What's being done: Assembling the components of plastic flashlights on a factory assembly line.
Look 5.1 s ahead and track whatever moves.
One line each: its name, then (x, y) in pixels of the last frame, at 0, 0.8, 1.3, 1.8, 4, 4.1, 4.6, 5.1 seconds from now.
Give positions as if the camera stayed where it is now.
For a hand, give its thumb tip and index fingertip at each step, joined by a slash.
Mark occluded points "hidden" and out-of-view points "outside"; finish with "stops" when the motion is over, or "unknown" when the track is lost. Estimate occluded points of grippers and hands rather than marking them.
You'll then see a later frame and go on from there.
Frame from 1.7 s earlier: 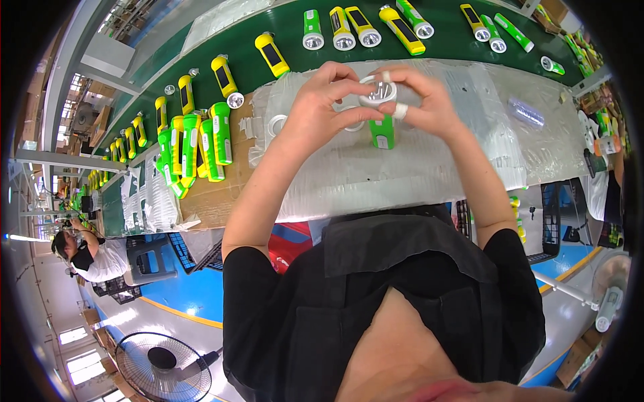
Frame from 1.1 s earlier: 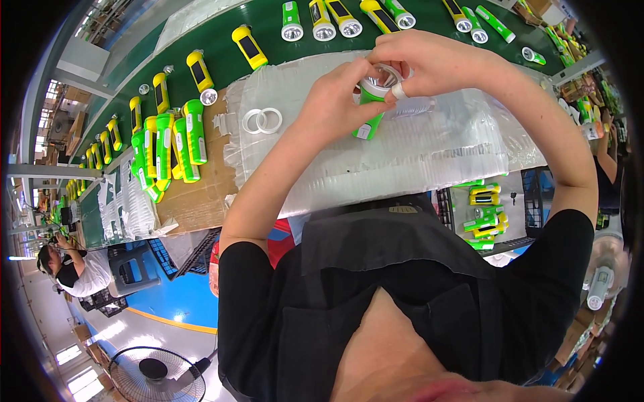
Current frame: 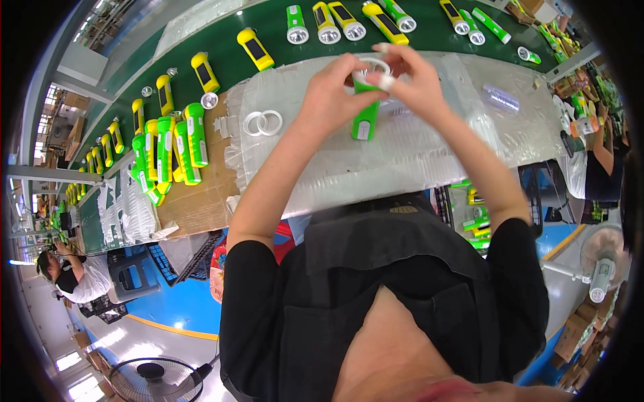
green and yellow flashlight: (366, 109) (271, 23) (291, 23) (306, 30) stops
green and yellow flashlight: (385, 23) (379, 11) (401, 32) (384, 142) (359, 124) (359, 126) (374, 125) (377, 130)
white plastic ring: (371, 72) (247, 23) (296, 39) (309, 42) stops
white plastic ring: (328, 110) (328, 110) (328, 110) hidden (341, 85) (340, 88) (377, 95) (382, 98)
left hand: (385, 94)/(364, 70) (263, 15)/(249, 16) (317, 32)/(304, 21) (359, 101)/(369, 93) (348, 109)/(342, 89) (347, 117)/(344, 91) (386, 125)/(378, 93) (390, 122)/(380, 96)
right hand: (373, 80)/(380, 55) (369, 23)/(378, 8) (378, 26)/(387, 11) (359, 126)/(356, 104) (346, 104)/(338, 83) (346, 105)/(335, 84) (394, 100)/(382, 77) (396, 110)/(394, 86)

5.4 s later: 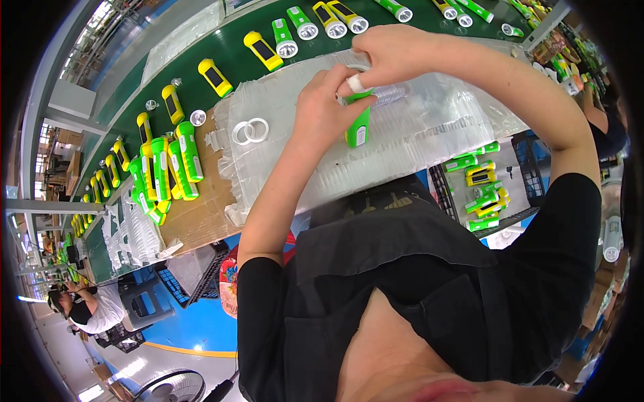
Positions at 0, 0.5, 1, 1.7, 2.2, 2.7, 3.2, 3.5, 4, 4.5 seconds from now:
green and yellow flashlight: (357, 119) (356, 116) (309, 152) (237, 48) (247, 46) stops
green and yellow flashlight: (263, 50) (263, 50) (263, 50) (279, 45) (335, 91) (387, 137) (390, 128) (359, 136) (332, 134) (331, 133)
white plastic ring: (358, 80) (356, 77) (297, 159) (263, 86) (248, 55) stops
left hand: (370, 99)/(354, 75) (369, 95)/(353, 73) (325, 166)/(336, 132) (257, 58)/(244, 53) (294, 48)/(291, 45) (367, 97)/(369, 84) (368, 111)/(364, 84) (337, 120)/(348, 100) (304, 122)/(319, 99) (307, 124)/(317, 96)
right hand: (360, 89)/(384, 62) (358, 80)/(367, 59) (364, 216)/(335, 206) (262, 46)/(272, 25) (313, 95)/(318, 63) (386, 100)/(366, 100) (380, 102)/(363, 101) (343, 119)/(331, 122) (327, 121)/(314, 122) (318, 124)/(316, 119)

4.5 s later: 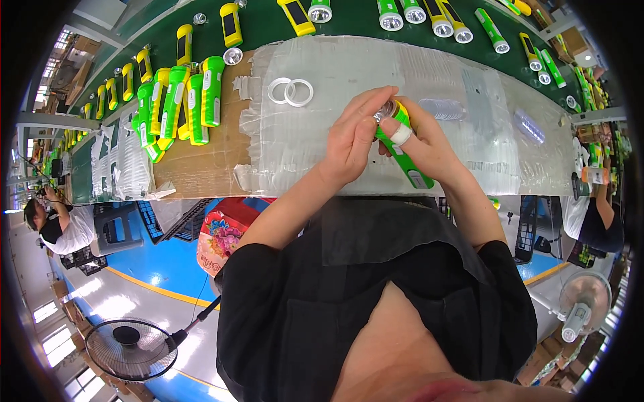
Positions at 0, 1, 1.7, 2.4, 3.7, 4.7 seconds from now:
green and yellow flashlight: (404, 146) (387, 100) (401, 109) (409, 115) (376, 11) (426, 5)
green and yellow flashlight: (296, 14) (296, 14) (296, 14) (296, 14) (296, 14) (397, 137)
white plastic ring: (299, 92) (295, 91) (385, 70) (418, 80) (374, 31) (416, 15)
left hand: (370, 116)/(389, 89) (304, 106)/(307, 82) (382, 102)/(385, 70) (419, 103)/(409, 73) (386, 43)/(377, 6) (361, 37)/(407, 58)
right hand: (382, 121)/(374, 110) (382, 79)/(372, 59) (392, 81)/(393, 44) (420, 97)/(419, 69) (378, 22)/(359, 2) (401, 91)/(368, 101)

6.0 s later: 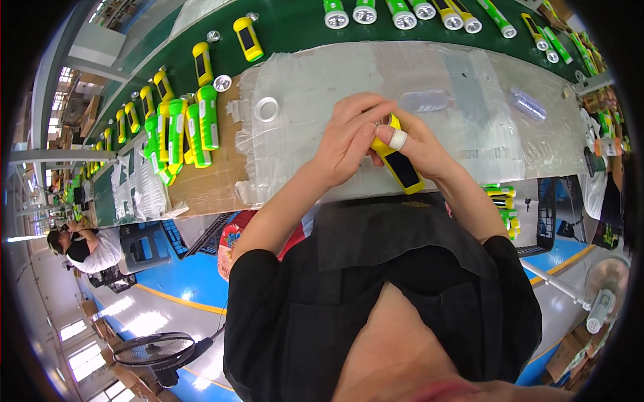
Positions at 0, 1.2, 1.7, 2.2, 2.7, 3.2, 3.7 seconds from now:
green and yellow flashlight: (397, 158) (360, 114) (354, 116) (352, 112) (368, 116) (381, 116) (384, 119)
white plastic ring: (267, 110) (334, 61) (356, 65) (367, 42) (342, 73) (381, 82) (391, 81)
left hand: (370, 124)/(389, 105) (343, 85)/(339, 67) (363, 84)/(362, 71) (374, 63)/(368, 53) (353, 100)/(347, 79) (395, 113)/(383, 78) (403, 102)/(392, 73)
right hand: (381, 120)/(364, 116) (339, 90)/(332, 71) (328, 115)/(321, 93) (327, 112)/(324, 88) (354, 83)/(345, 58) (398, 95)/(389, 73) (388, 90)/(408, 67)

